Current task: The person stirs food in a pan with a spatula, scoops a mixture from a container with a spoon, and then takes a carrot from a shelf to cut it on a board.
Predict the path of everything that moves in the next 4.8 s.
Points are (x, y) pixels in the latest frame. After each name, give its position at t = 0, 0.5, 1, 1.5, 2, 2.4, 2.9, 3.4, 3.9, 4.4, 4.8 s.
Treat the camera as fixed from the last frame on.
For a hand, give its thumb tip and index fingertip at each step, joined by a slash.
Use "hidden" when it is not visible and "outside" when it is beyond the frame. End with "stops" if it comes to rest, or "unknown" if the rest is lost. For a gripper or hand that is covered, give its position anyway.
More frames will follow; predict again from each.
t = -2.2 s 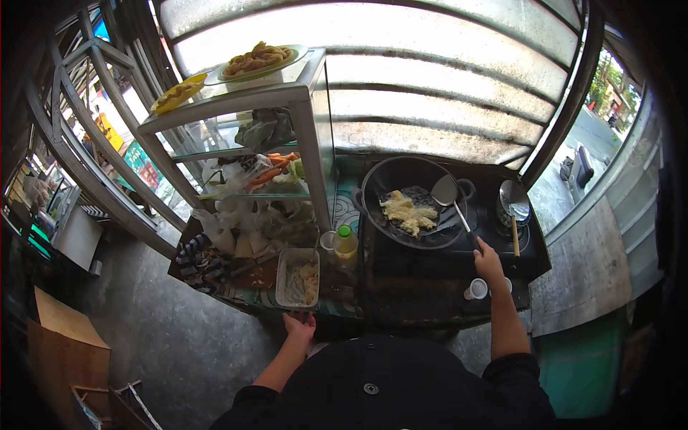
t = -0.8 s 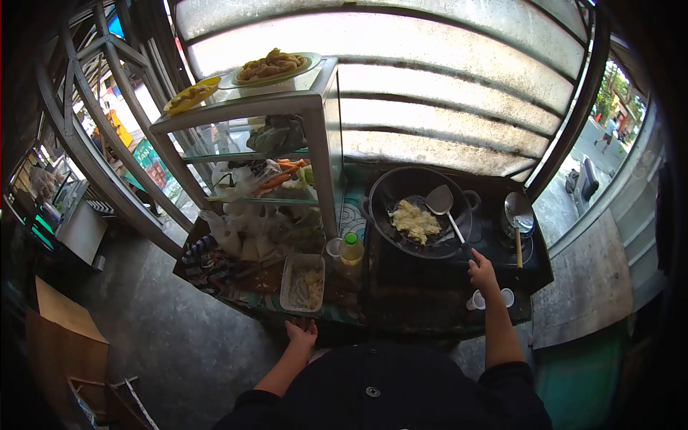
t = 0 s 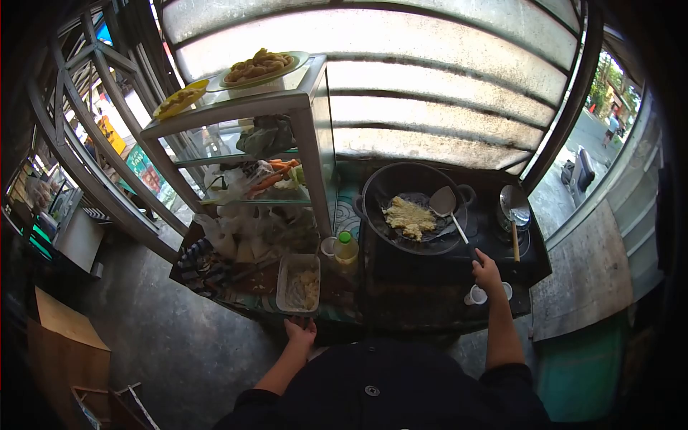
metal spatula with black handle: (459, 228) (452, 230) (449, 221) (451, 218) (463, 218) (454, 218) (431, 221) (434, 223) (431, 227) (444, 231) (434, 240)
right hand: (473, 263)/(476, 250) (482, 273)/(481, 256) (474, 267)/(475, 248) (472, 263)/(473, 244) (477, 263)/(480, 246) (472, 264)/(474, 246) (455, 264)/(455, 246) (459, 269)/(459, 251) (459, 273)/(458, 254) (469, 277)/(470, 260) (470, 284)/(469, 266)

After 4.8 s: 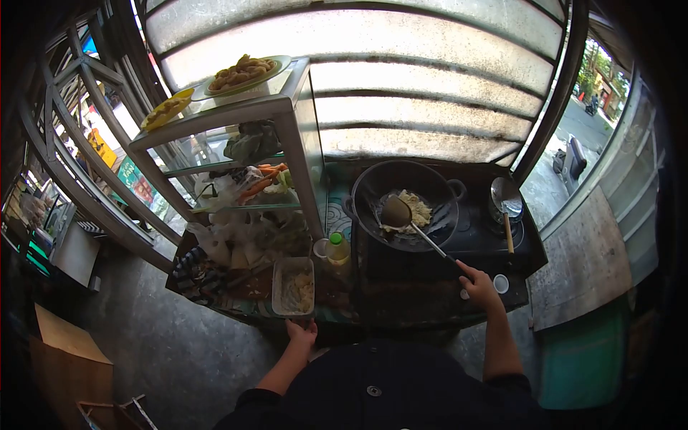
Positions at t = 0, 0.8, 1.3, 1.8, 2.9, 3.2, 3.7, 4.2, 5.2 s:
metal spatula with black handle: (426, 236) (435, 222) (418, 219) (411, 225) stops
left hand: (288, 318)/(297, 315) (275, 304)/(284, 305) (270, 292)/(284, 292) (264, 293)/(274, 297) (365, 317)/(364, 313) (353, 327)/(355, 325) (301, 342)/(304, 339) (205, 331)/(207, 328) (229, 286)/(228, 274)
right hand: (463, 279)/(462, 261) (438, 271)/(444, 254) (416, 269)/(416, 247) (403, 273)/(417, 255) (452, 409)/(456, 411) (475, 377)/(476, 380) (407, 366)/(416, 366) (359, 370)/(367, 375) (252, 317)/(252, 312)

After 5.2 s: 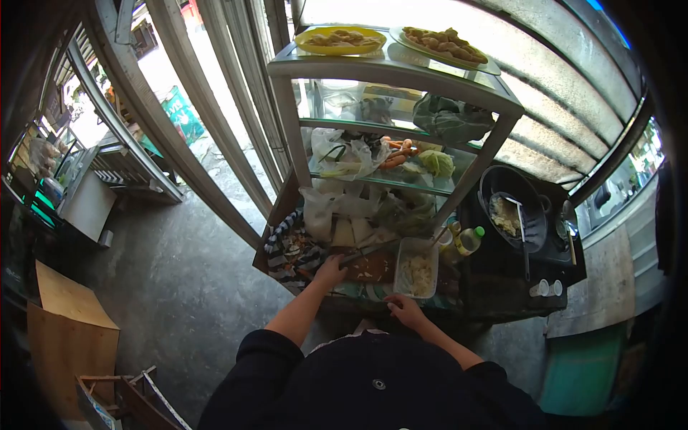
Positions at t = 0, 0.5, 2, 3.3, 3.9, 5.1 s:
kitchen knife: (357, 256) (357, 266) (476, 306) (390, 259) (364, 288) (391, 315)
orange carrot: hidden hidden hidden (355, 208) (348, 265) (383, 157)
left hand: (345, 267)/(341, 253) (354, 276)/(349, 271) (426, 120)/(425, 129) (347, 211)/(354, 217) (341, 270)/(339, 265) (381, 165)/(381, 151)
right hand: (391, 306)/(388, 300) (407, 275)/(403, 273) (463, 311)/(462, 310) (396, 286)/(394, 287) (360, 298)/(366, 298) (384, 333)/(390, 333)

